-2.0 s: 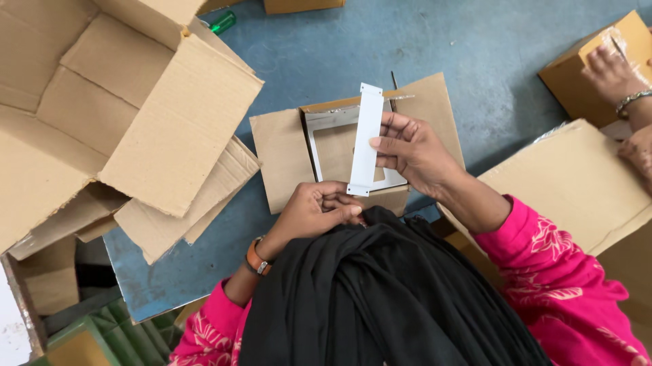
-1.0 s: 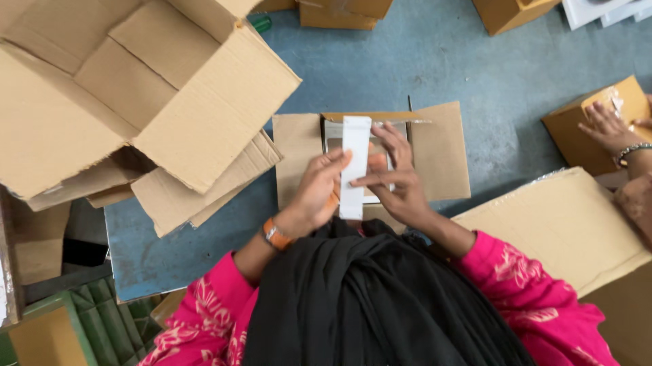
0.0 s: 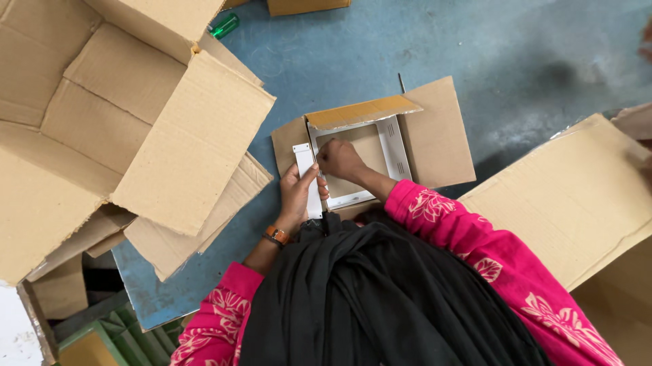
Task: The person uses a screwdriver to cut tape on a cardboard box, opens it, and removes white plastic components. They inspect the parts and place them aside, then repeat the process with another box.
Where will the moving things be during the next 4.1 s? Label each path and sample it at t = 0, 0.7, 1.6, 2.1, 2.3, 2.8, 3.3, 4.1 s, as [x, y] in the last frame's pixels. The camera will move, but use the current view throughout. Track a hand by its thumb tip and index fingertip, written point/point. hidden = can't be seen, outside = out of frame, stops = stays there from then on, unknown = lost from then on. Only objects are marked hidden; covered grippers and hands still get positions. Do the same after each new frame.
short white bracket: [309, 181] [310, 165] [330, 106] [340, 106] [348, 112] [351, 115] [333, 101] [315, 192]
long white U-shaped bracket: hidden hidden hidden hidden hidden hidden [331, 155] [361, 151]
left hand: [315, 165]/[317, 168] [327, 164]/[317, 160] [329, 126]/[321, 106] [326, 110]/[326, 108] [333, 115]/[333, 114] [336, 118]/[339, 115] [332, 109]/[324, 107] [320, 197]/[337, 187]
right hand: [320, 161]/[323, 162] [342, 129]/[348, 123] [346, 121]/[350, 121] [335, 139]/[325, 134] [333, 151]/[320, 137] [336, 150]/[322, 138] [329, 148]/[324, 144] [363, 121]/[355, 122]

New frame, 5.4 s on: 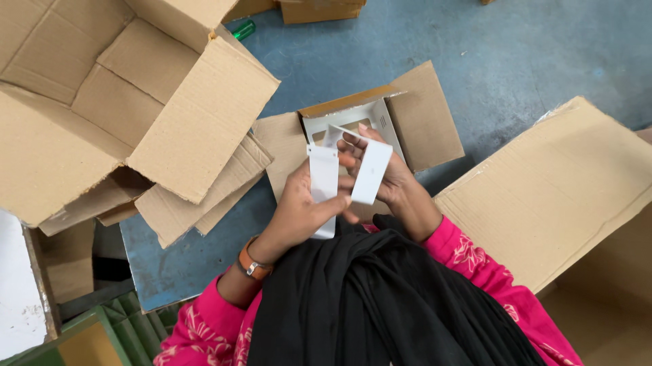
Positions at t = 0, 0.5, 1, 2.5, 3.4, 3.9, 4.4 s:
short white bracket: [323, 188] [289, 179] [298, 191] [326, 212] hidden hidden hidden
long white U-shaped bracket: [362, 153] [359, 139] [343, 158] [309, 181] [330, 182] [303, 178] [307, 173]
white square vented housing: [351, 132] [351, 132] [351, 132] [351, 132] [351, 132] [351, 132] [410, 135]
left hand: [343, 198]/[347, 166] [311, 180]/[315, 160] [314, 160]/[326, 154] [334, 174]/[335, 164] [341, 196]/[337, 181] [324, 179]/[312, 179] [331, 183]/[318, 181]
right hand: [365, 129]/[349, 141] [359, 155]/[356, 134] [356, 169]/[345, 138] [326, 157]/[330, 157] [339, 139]/[336, 133] [330, 154]/[327, 149] [319, 146]/[329, 148]

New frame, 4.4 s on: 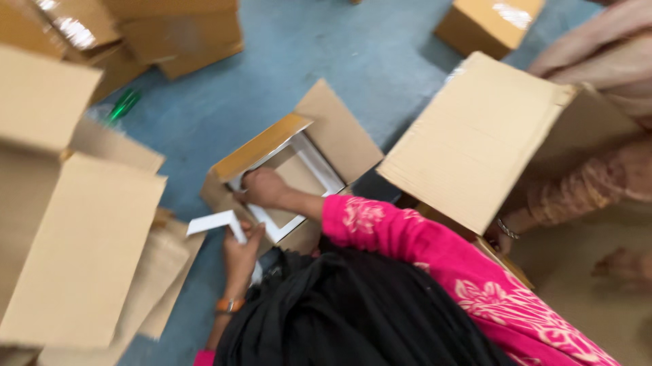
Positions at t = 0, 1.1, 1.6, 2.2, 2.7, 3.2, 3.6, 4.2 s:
short white bracket: hidden hidden hidden hidden hidden hidden [271, 303] outside
long white U-shaped bracket: [234, 226] [242, 220] [207, 194] [232, 195] [194, 207] [211, 188] [246, 250] [304, 292]
white square vented housing: [287, 181] [257, 169] [224, 219] [279, 199] [196, 225] [299, 273] [374, 328] outside
small cardboard box with open flaps: [288, 175] [291, 167] [283, 185] [302, 178] [288, 162] [283, 154] stops
left hand: [262, 226]/[249, 228] [266, 220]/[256, 215] [235, 189]/[204, 169] [249, 192]/[239, 198] [231, 208]/[232, 212] [233, 182]/[219, 176] [277, 239]/[278, 227] [355, 304]/[352, 266]
right hand: [237, 193]/[250, 189] [244, 201]/[234, 171] [255, 203]/[237, 177] [295, 215]/[294, 205] [282, 220]/[271, 218] [350, 201]/[339, 178] [387, 224]/[377, 193] [393, 280]/[386, 248]

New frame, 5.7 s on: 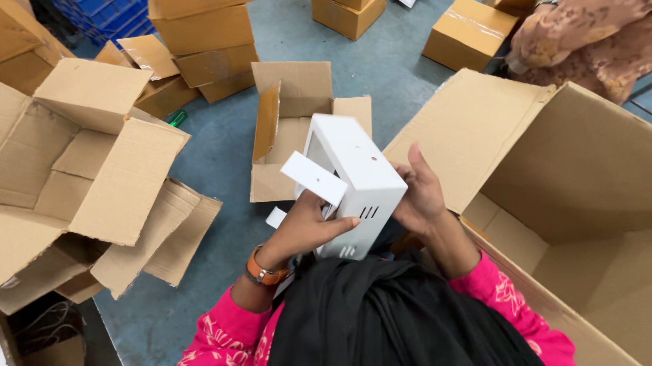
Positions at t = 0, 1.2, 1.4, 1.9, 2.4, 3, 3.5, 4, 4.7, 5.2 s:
short white bracket: hidden hidden hidden [269, 246] [220, 257] [232, 227] [264, 134] [292, 137] [265, 199] [310, 162]
long white U-shaped bracket: [321, 189] [335, 184] [326, 192] [188, 228] [158, 232] [200, 183] [241, 168] [257, 173] [247, 169] [264, 164]
white square vented housing: [348, 183] [360, 210] [362, 186] [343, 159] [357, 147] [342, 145] [340, 119] [337, 81] [286, 132] [309, 118]
small cardboard box with open flaps: [301, 127] [301, 127] [301, 127] [301, 127] [301, 127] [301, 127] [301, 127] [297, 130] [308, 153] [323, 143]
left hand: [354, 220]/[352, 187] [359, 209]/[361, 201] [363, 221]/[361, 204] [270, 204]/[270, 188] [183, 208]/[174, 199] [235, 175]/[233, 168] [275, 141]/[252, 126] [288, 142]/[268, 123] [254, 154]/[259, 161] [311, 168]/[303, 157]
right hand: [417, 147]/[363, 164] [372, 160]/[354, 166] [384, 155]/[366, 152] [415, 154]/[406, 155] [425, 154]/[408, 127] [417, 151]/[391, 117] [403, 110]/[394, 114] [357, 109]/[379, 70] [314, 173]/[305, 162] [326, 187]/[319, 177]

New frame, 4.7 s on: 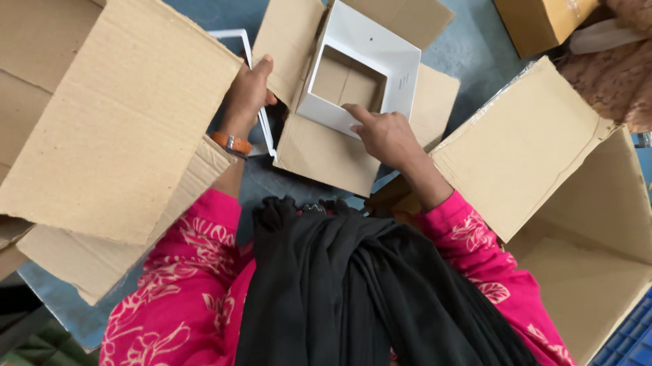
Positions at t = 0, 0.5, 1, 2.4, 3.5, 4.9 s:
short white bracket: [264, 127] [390, 148] [385, 88] [328, 101] [328, 101] hidden
long white U-shaped bracket: [252, 76] [339, 137] [406, 96] [319, 63] [319, 63] hidden
white square vented housing: [360, 73] [407, 74] [407, 74] [407, 74] [407, 74] hidden
small cardboard box with open flaps: [346, 91] [366, 83] [370, 73] [338, 77] [317, 56] [339, 55]
left hand: [268, 57]/[267, 65] [404, 173]/[396, 148] [429, 158]/[422, 130] [319, 78]/[302, 12] [228, 73]/[225, 53] [286, 94]/[277, 80]
right hand: [353, 131]/[347, 110] [347, 141]/[343, 125] [343, 150]/[350, 136] [370, 136]/[405, 116] outside [314, 113]/[317, 79]

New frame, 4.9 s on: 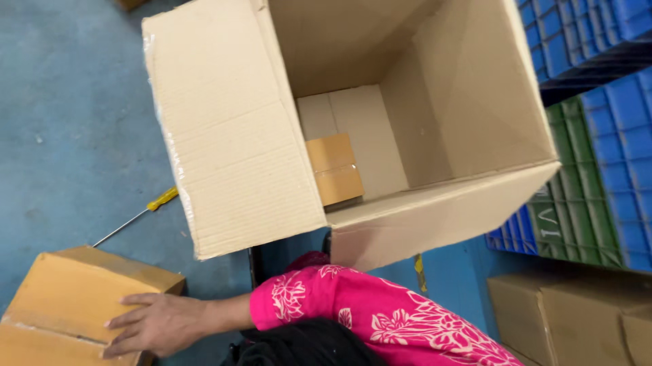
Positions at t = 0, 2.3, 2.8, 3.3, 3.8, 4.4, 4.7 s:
small taped brown box: [332, 170] [332, 170] [332, 170] [332, 170] [336, 227] [389, 172] hidden
right hand: [140, 347]/[98, 347] [299, 355]/[261, 318] [375, 129]/[361, 110] [349, 176]/[352, 162] [355, 196]/[352, 192] [411, 165]/[380, 117] unknown

